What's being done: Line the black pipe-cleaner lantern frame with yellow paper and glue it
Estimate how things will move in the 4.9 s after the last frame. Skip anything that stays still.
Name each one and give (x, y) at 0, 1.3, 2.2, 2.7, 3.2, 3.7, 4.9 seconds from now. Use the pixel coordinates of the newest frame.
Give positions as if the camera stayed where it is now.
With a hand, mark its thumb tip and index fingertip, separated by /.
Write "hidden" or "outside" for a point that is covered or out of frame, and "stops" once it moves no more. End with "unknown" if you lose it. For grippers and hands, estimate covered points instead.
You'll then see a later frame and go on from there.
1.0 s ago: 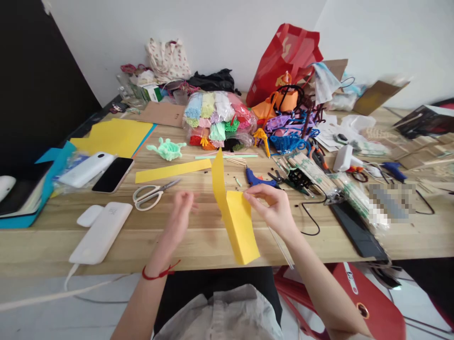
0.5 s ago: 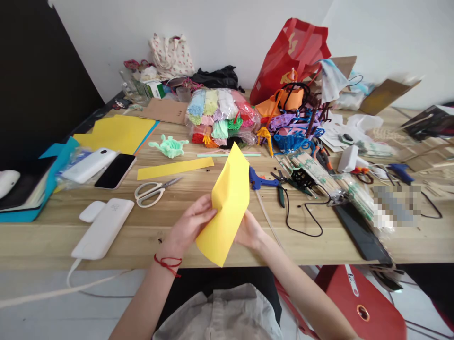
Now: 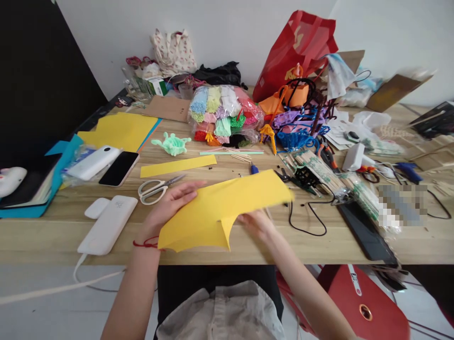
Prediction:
large cut yellow paper sheet: (221, 208) (218, 195) (216, 193) (216, 192) (199, 192) (185, 191) (185, 191)
short yellow paper strip: hidden (239, 219) (254, 215) (221, 217) (209, 197) (207, 177) (219, 172)
black pipe-cleaner lantern frame: (306, 177) (306, 177) (306, 177) (307, 174) (280, 165) (232, 171) (226, 181)
left hand: (199, 194)/(205, 185) (225, 227)/(219, 207) (225, 234)/(217, 210) (215, 209)/(207, 203) (201, 189)/(190, 179) (212, 171)/(209, 167) (214, 175)/(223, 172)
right hand: (237, 205)/(237, 200) (259, 219)/(255, 218) (271, 218)/(270, 213) (298, 177)/(306, 170) (284, 165)/(285, 159) (234, 170)/(230, 167) (230, 177)/(233, 169)

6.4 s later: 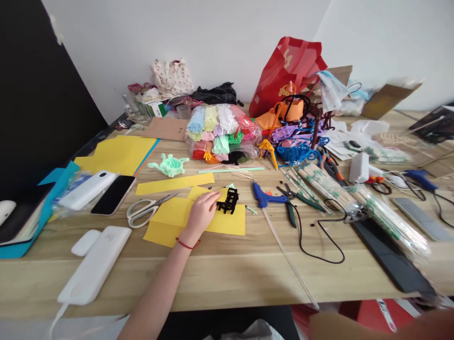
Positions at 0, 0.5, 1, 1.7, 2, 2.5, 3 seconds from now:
thin-framed eyeglasses: hidden hidden hidden (234, 186) (216, 196) (148, 178) (150, 185)
left hand: (213, 202)/(224, 195) (214, 203)/(224, 196) (215, 206)/(224, 194) (209, 196)/(214, 191) (202, 193)/(202, 197) (150, 184)/(157, 183) (152, 185)/(159, 182)

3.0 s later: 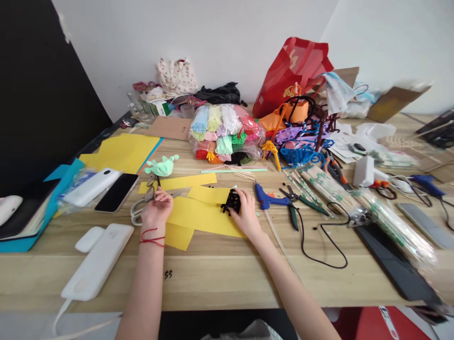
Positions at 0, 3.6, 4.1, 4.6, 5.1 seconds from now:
short yellow paper strip: (209, 195) (205, 195) (205, 195) (205, 198) (221, 204)
left hand: (155, 184)/(161, 181) (210, 204)/(224, 189) (209, 205)/(222, 191) (210, 202)/(217, 191) (218, 209)/(221, 214)

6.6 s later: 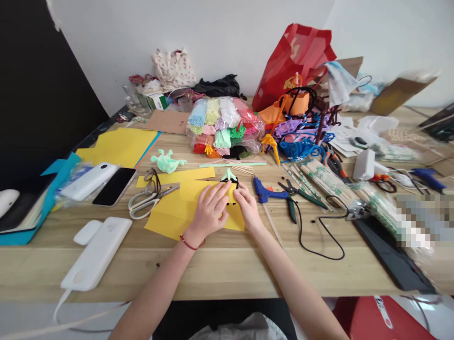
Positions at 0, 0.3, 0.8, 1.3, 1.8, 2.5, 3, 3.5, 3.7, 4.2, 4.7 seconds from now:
short yellow paper strip: (223, 194) (218, 183) (210, 179) (217, 178) (222, 175) (223, 171) (225, 154) (228, 165) (228, 168) (232, 169) (235, 184)
black pipe-cleaner lantern frame: (233, 188) (232, 172) (230, 156) (233, 150) (236, 143) stops
left hand: (223, 206)/(232, 202) (225, 179)/(227, 170) (222, 164)/(219, 154) (216, 155)/(211, 163) (216, 154)/(213, 161) (222, 158)/(211, 165) (233, 171)/(242, 164) (233, 169)/(237, 167) (240, 183)/(236, 156) (239, 176)/(235, 168) (233, 181)/(236, 173)
right hand: (233, 192)/(232, 198) (230, 180)/(233, 186) (230, 169)/(231, 174) (232, 172)/(241, 146) (240, 164)/(257, 137) (239, 164)/(257, 139) (238, 161)/(246, 145) (233, 172)/(242, 148) (238, 171)/(245, 149) (241, 173)/(249, 151) (238, 173)/(250, 155)

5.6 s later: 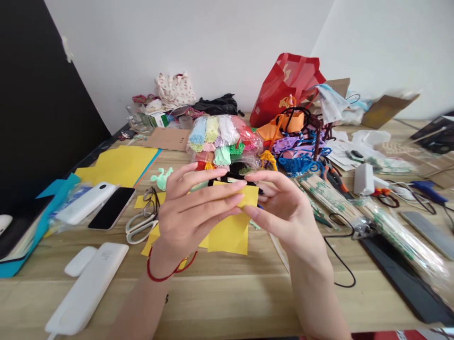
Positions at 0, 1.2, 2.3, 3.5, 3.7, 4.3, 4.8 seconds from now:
short yellow paper strip: (234, 208) (236, 198) (234, 198) (233, 203) (232, 200) (232, 198) (236, 195)
black pipe-cleaner lantern frame: (238, 177) (236, 190) (231, 179) (219, 196) (217, 189) (230, 195) (222, 190)
left hand: (237, 204)/(244, 200) (230, 208)/(238, 212) (230, 201)/(243, 178) (226, 219)/(231, 203) (221, 209)/(232, 203) (243, 213)/(246, 214) (230, 210)/(238, 193)
right hand: (240, 210)/(248, 180) (242, 196)/(241, 177) (240, 195)/(248, 170) (241, 206)/(233, 180) (240, 201)/(232, 180) (239, 198)/(238, 179) (250, 190)/(242, 170)

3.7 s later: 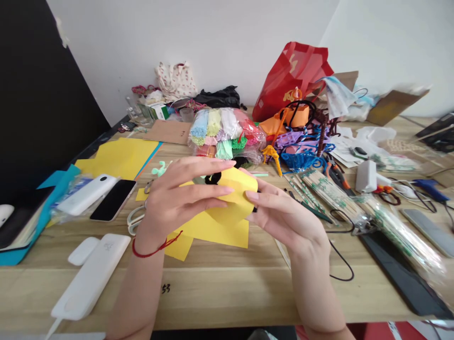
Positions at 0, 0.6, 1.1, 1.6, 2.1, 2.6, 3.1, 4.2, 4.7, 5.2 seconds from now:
short yellow paper strip: (236, 194) (237, 192) (241, 189) (240, 184) (239, 192) (225, 182) (225, 178) (206, 212) (193, 170) (213, 179)
black pipe-cleaner lantern frame: (221, 181) (235, 189) (227, 183) (223, 182) (226, 187) (227, 193) (225, 187) (207, 193) (212, 185) (210, 183)
left hand: (225, 202)/(238, 196) (248, 207)/(251, 207) (233, 203)/(243, 186) (236, 206)/(244, 194) (233, 210)/(242, 206) (224, 175)/(224, 173) (223, 170)/(221, 174) (238, 220)/(225, 175) (243, 222)/(223, 165) (221, 205)/(241, 163)
right hand: (245, 194)/(237, 174) (244, 192)/(243, 172) (255, 184)/(246, 163) (243, 189)/(248, 162) (242, 190)/(240, 169) (249, 194)/(249, 157) (247, 189)/(247, 155) (253, 197)/(251, 179) (243, 199)/(234, 187) (242, 202)/(220, 186)

